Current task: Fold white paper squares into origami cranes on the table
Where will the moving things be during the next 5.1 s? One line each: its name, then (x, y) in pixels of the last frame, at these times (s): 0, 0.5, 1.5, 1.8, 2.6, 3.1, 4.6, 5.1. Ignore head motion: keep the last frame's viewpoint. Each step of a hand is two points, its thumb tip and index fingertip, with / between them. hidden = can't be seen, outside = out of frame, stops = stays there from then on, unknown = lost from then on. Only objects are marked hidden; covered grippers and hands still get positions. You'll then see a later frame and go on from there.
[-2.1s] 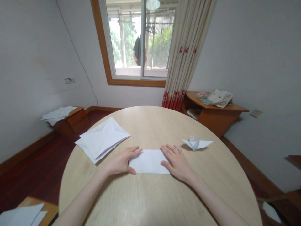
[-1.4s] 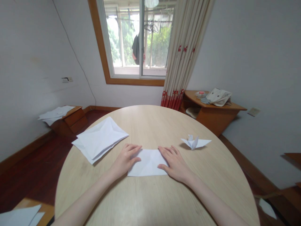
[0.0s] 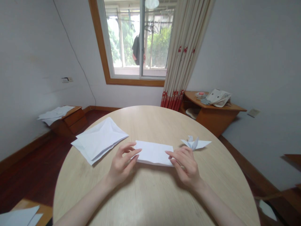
white origami paper square: (153, 154) (157, 157) (152, 157) (151, 163) (150, 161) (152, 160) (151, 165) (152, 164)
left hand: (135, 155)/(142, 150) (138, 159)/(146, 156) (140, 165)/(146, 156) (133, 161)/(146, 158) (145, 185)/(149, 163) (141, 186)/(150, 172) (138, 158)/(142, 158) (139, 158)/(145, 153)
right hand: (173, 159)/(165, 153) (176, 158)/(168, 154) (157, 169)/(152, 166) (157, 167)/(152, 158) (158, 174)/(153, 159) (159, 171)/(154, 159) (169, 165)/(164, 161) (168, 155)/(163, 150)

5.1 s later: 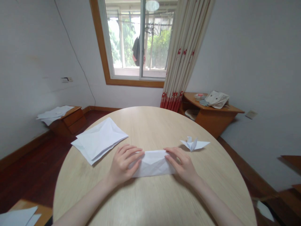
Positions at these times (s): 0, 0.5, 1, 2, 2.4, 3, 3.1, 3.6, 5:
white origami paper square: (152, 164) (150, 164) (149, 164) (149, 164) (149, 164) (149, 165) (149, 164) (149, 165) (150, 158)
left hand: (139, 158)/(145, 153) (149, 176)/(150, 153) (149, 174)/(149, 154) (147, 175)/(148, 157) (143, 179)/(147, 158) (133, 179)/(140, 155) (134, 180)/(141, 155) (134, 180)/(141, 152) (140, 158)/(144, 161)
right hand: (167, 155)/(163, 151) (160, 159)/(157, 149) (155, 165)/(155, 151) (151, 173)/(151, 156) (157, 174)/(156, 154) (165, 174)/(161, 151) (165, 174)/(161, 151) (165, 174)/(160, 147) (172, 157)/(161, 158)

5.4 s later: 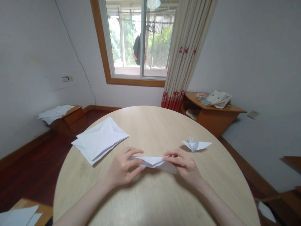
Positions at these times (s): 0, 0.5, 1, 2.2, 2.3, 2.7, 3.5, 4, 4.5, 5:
left hand: (143, 165)/(146, 164) (147, 172)/(149, 158) (147, 177)/(149, 164) (140, 163)/(148, 161) (138, 164)/(149, 160) (135, 162)/(148, 153) (144, 164)/(151, 164) (143, 163)/(149, 159) (145, 165)/(147, 165) (149, 168)/(140, 146)
right hand: (173, 158)/(162, 160) (170, 162)/(159, 161) (170, 165)/(157, 161) (171, 163)/(160, 156) (171, 164)/(160, 155) (173, 165)/(164, 150) (167, 163)/(160, 160) (160, 171)/(151, 165) (161, 171)/(153, 165) (163, 167)/(158, 165)

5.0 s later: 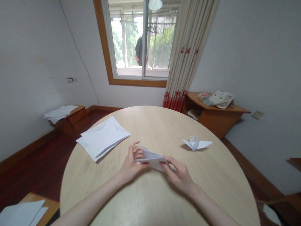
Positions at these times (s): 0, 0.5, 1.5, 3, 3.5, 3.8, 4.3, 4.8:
white origami paper square: (153, 161) (154, 162) (152, 164) (151, 168) stops
left hand: (150, 164)/(141, 143) (149, 165)/(148, 153) (145, 160)/(147, 155) (144, 164)/(149, 163) (149, 173)/(152, 161) (152, 183)/(152, 160) (151, 182)/(153, 160) (150, 172)/(152, 163)
right hand: (163, 164)/(158, 162) (162, 163)/(160, 154) (161, 162)/(156, 158) (155, 179)/(151, 160) (155, 179)/(152, 159) (155, 185)/(153, 159) (157, 187)/(154, 160) (155, 173)/(153, 164)

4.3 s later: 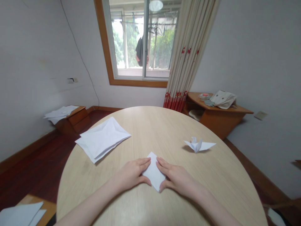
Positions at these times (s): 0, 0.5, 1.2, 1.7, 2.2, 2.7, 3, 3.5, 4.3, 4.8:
left hand: (152, 185)/(154, 162) (151, 175)/(153, 165) (151, 175)/(154, 164) (147, 165)/(152, 162) (144, 161)/(148, 155) (143, 166)/(152, 165) (145, 168)/(152, 166) (144, 169)/(153, 168) (143, 165)/(148, 166) (144, 164)/(145, 167)
right hand: (158, 190)/(155, 162) (156, 176)/(153, 166) (163, 171)/(154, 163) (161, 164)/(156, 155) (164, 161)/(161, 149) (164, 161)/(157, 159) (161, 164)/(154, 162) (160, 167)/(153, 168) (165, 166)/(159, 169) (166, 167)/(161, 170)

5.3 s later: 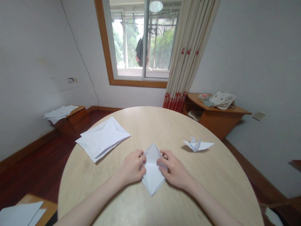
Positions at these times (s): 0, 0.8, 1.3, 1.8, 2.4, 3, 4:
white origami paper square: (153, 168) (153, 167) (155, 162) (156, 160) (158, 164) stops
left hand: (142, 166)/(146, 165) (143, 161)/(149, 160) (157, 179)/(155, 173) (150, 170)/(154, 172) (150, 166)/(148, 167) (150, 168)/(147, 166) (147, 166)/(147, 166)
right hand: (163, 166)/(157, 165) (166, 168)/(159, 169) (162, 170)/(157, 169) (162, 169)/(161, 172) (164, 169)/(165, 173) (159, 165)/(161, 169) (159, 167)/(160, 168)

